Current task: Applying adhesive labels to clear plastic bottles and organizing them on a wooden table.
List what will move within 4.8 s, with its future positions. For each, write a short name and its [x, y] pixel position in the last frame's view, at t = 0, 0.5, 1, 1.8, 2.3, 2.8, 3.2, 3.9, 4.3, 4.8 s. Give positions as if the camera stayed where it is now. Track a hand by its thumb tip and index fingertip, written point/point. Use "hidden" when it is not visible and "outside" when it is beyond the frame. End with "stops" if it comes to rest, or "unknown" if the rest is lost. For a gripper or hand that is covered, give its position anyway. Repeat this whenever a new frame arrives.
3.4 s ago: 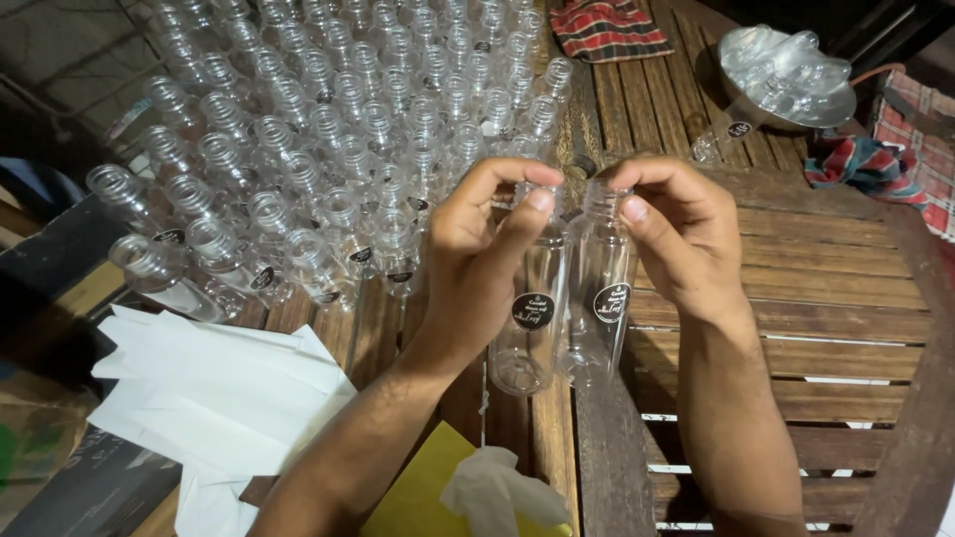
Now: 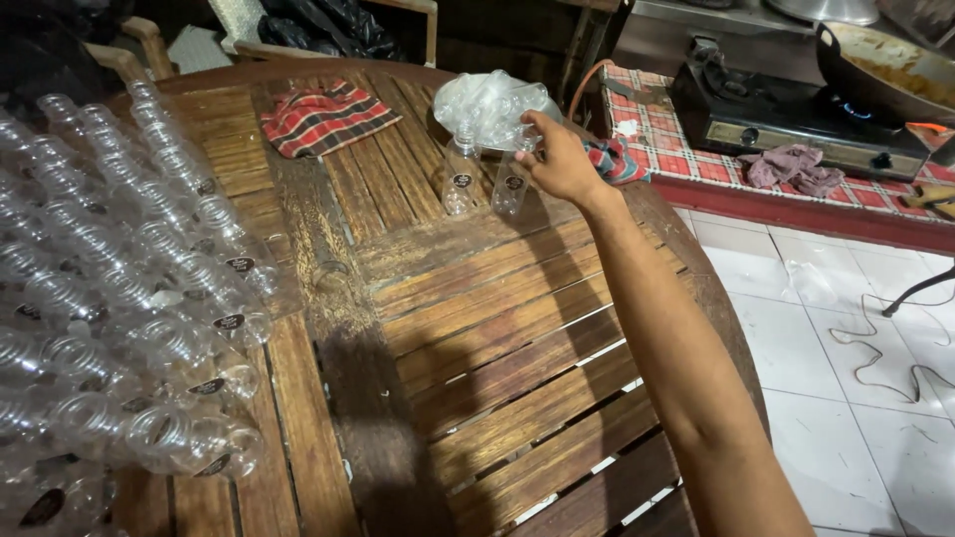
clear plastic bottle with round black label: [197, 443] [197, 443] [197, 443] hidden hidden [211, 438] [217, 433] [288, 502] [309, 495] [300, 500]
right hand: [515, 154]/[520, 115] [511, 151]/[528, 101] [507, 162]/[524, 80] [185, 493]/[145, 402] outside/[132, 488] [153, 469]/[85, 422] [136, 476]/[99, 434] [155, 512]/[110, 453] [161, 489]/[111, 459] [150, 495]/[107, 468]

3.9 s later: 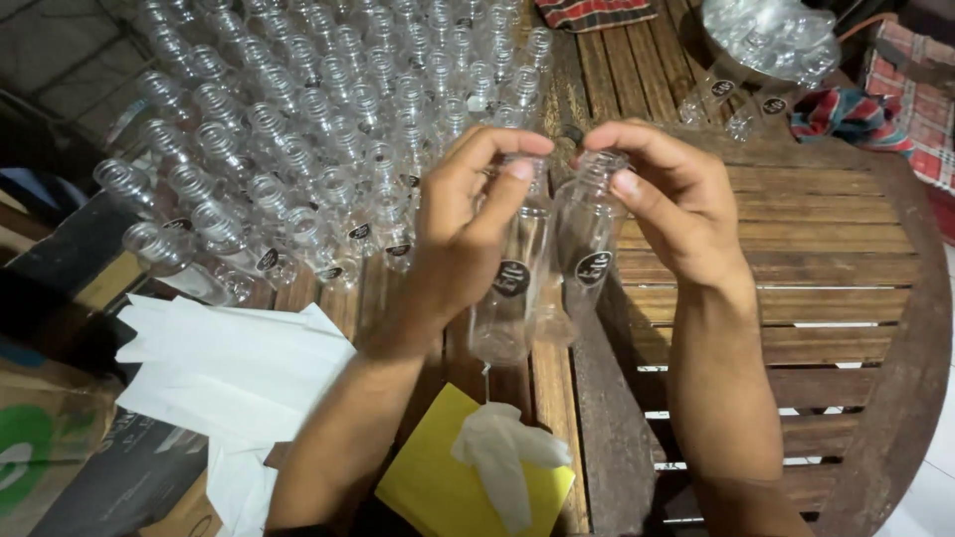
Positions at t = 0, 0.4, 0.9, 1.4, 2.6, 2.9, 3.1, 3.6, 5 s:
left hand: [524, 167]/[547, 149] [529, 164]/[543, 143] [522, 159]/[538, 140] [524, 159]/[537, 143] [534, 161]/[540, 145] [538, 162]/[536, 143] [548, 175]/[534, 162] [537, 170]/[542, 145] [526, 159]/[529, 138]
right hand: [616, 181]/[590, 141] [619, 171]/[592, 144] [613, 172]/[590, 149] [611, 172]/[591, 148] [610, 172]/[590, 152] [608, 172]/[594, 144] [572, 185]/[579, 146] [613, 169]/[596, 144] [617, 171]/[618, 152]

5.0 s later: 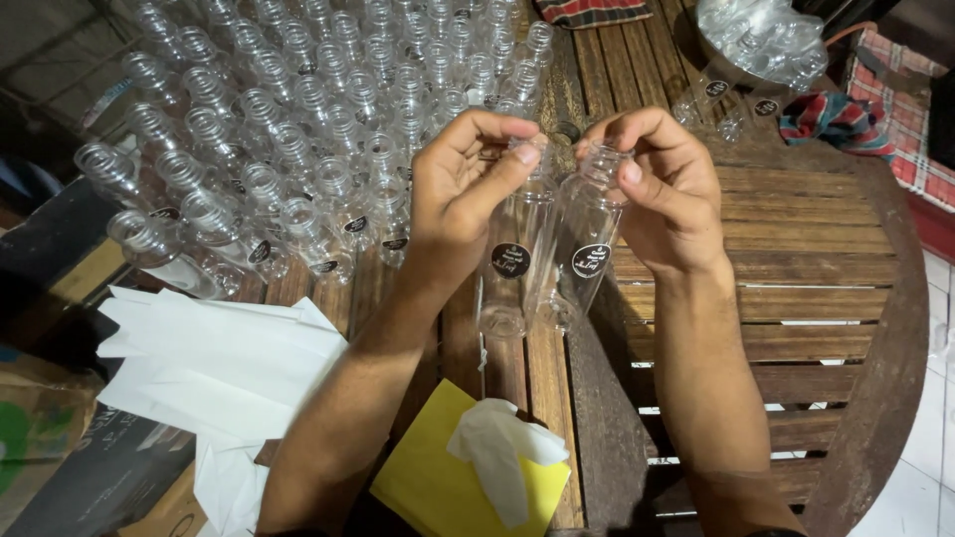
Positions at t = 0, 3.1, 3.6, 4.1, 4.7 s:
clear plastic bottle with round black label: [515, 246] hidden hidden hidden [407, 249]
clear plastic bottle with round black label: [579, 246] [823, 112] [817, 116] [815, 116] [849, 115]
right hand: [622, 167]/[623, 148] [827, 94]/[832, 67] [816, 95]/[829, 67] [825, 87]/[853, 42] [527, 172]/[465, 129]

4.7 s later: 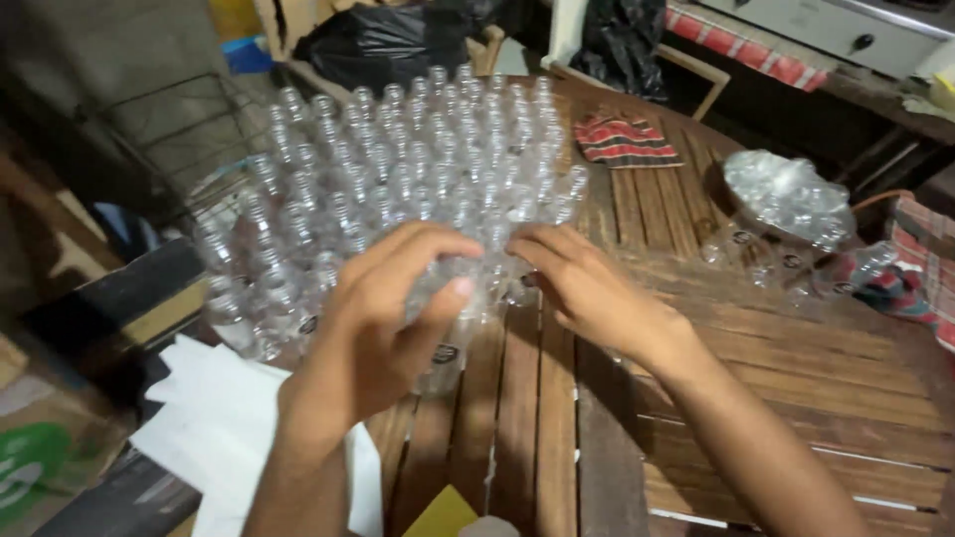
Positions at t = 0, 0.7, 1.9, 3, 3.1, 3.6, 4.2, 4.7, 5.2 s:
clear plastic bottle with round black label: [446, 336] [486, 356] [539, 376] [546, 385] [546, 385] [545, 385] [542, 382] [537, 380] [571, 376]
clear plastic bottle with round black label: [521, 272] [576, 347] [575, 377] [594, 377] [594, 377] [593, 379] [593, 376] [592, 375] [692, 209]
left hand: [462, 278]/[482, 255] [504, 294]/[543, 282] [568, 304]/[581, 289] [573, 315]/[580, 297] [573, 316]/[580, 297] [573, 313]/[579, 296] [571, 313]/[579, 295] [568, 309]/[577, 292] [595, 349]/[597, 329]
right hand: [555, 285]/[507, 244] [588, 301]/[570, 259] [619, 328]/[597, 287] [624, 327]/[599, 287] [626, 327]/[600, 287] [625, 327]/[599, 287] [627, 327]/[601, 286] [625, 326]/[600, 284] [733, 193]/[732, 173]

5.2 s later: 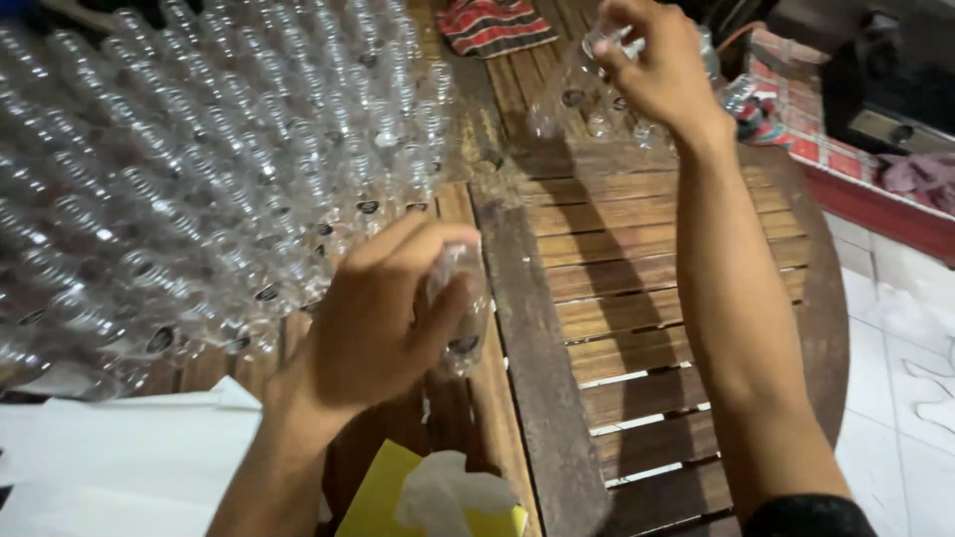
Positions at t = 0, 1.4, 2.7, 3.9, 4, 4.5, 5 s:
clear plastic bottle with round black label: [458, 310] [409, 310] [426, 318] [415, 313] [408, 317] [365, 331] [436, 375]
clear plastic bottle with round black label: [416, 186] [416, 186] [416, 186] [416, 186] [416, 186] [416, 199] [501, 302]
left hand: [468, 277]/[480, 248] [400, 285]/[427, 283] [409, 304]/[430, 276] [392, 285]/[413, 257] [368, 284]/[417, 244] [327, 285]/[368, 244] [432, 296]/[467, 251]
right hand: [601, 55]/[595, 31] [588, 71]/[582, 49] [616, 63]/[598, 49] [528, 53]/[525, 26] [478, 89]/[466, 73] [442, 190]/[391, 173] [522, 278]/[488, 225]

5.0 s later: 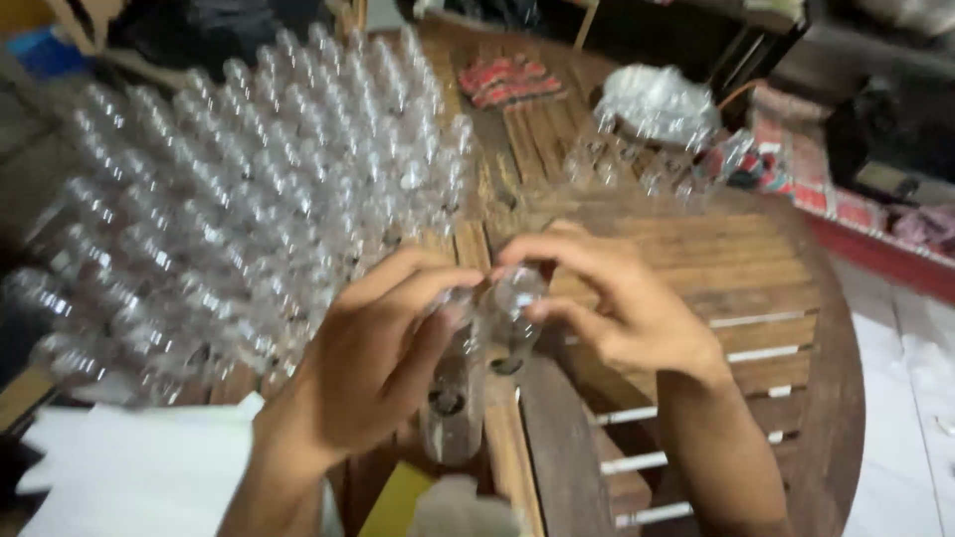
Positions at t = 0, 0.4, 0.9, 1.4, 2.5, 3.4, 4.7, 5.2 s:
clear plastic bottle with round black label: [452, 385] [473, 435] [477, 417] [479, 410] [475, 407] [489, 326] [461, 307] [459, 309]
clear plastic bottle with round black label: [512, 328] [556, 391] [550, 383] [550, 376] [547, 375] [602, 172] [551, 145] [546, 145]
left hand: [452, 311]/[482, 278] [493, 347]/[518, 321] [480, 318]/[503, 300] [485, 317]/[505, 299] [481, 317]/[502, 297] [491, 279]/[492, 285] [469, 283]/[473, 289] [467, 285]/[472, 294]
right hand: [531, 305]/[501, 256] [583, 332]/[557, 287] [576, 327]/[550, 289] [572, 320]/[545, 290] [565, 317]/[543, 294] [618, 143]/[614, 124] [584, 118]/[555, 102] [573, 122]/[547, 106]

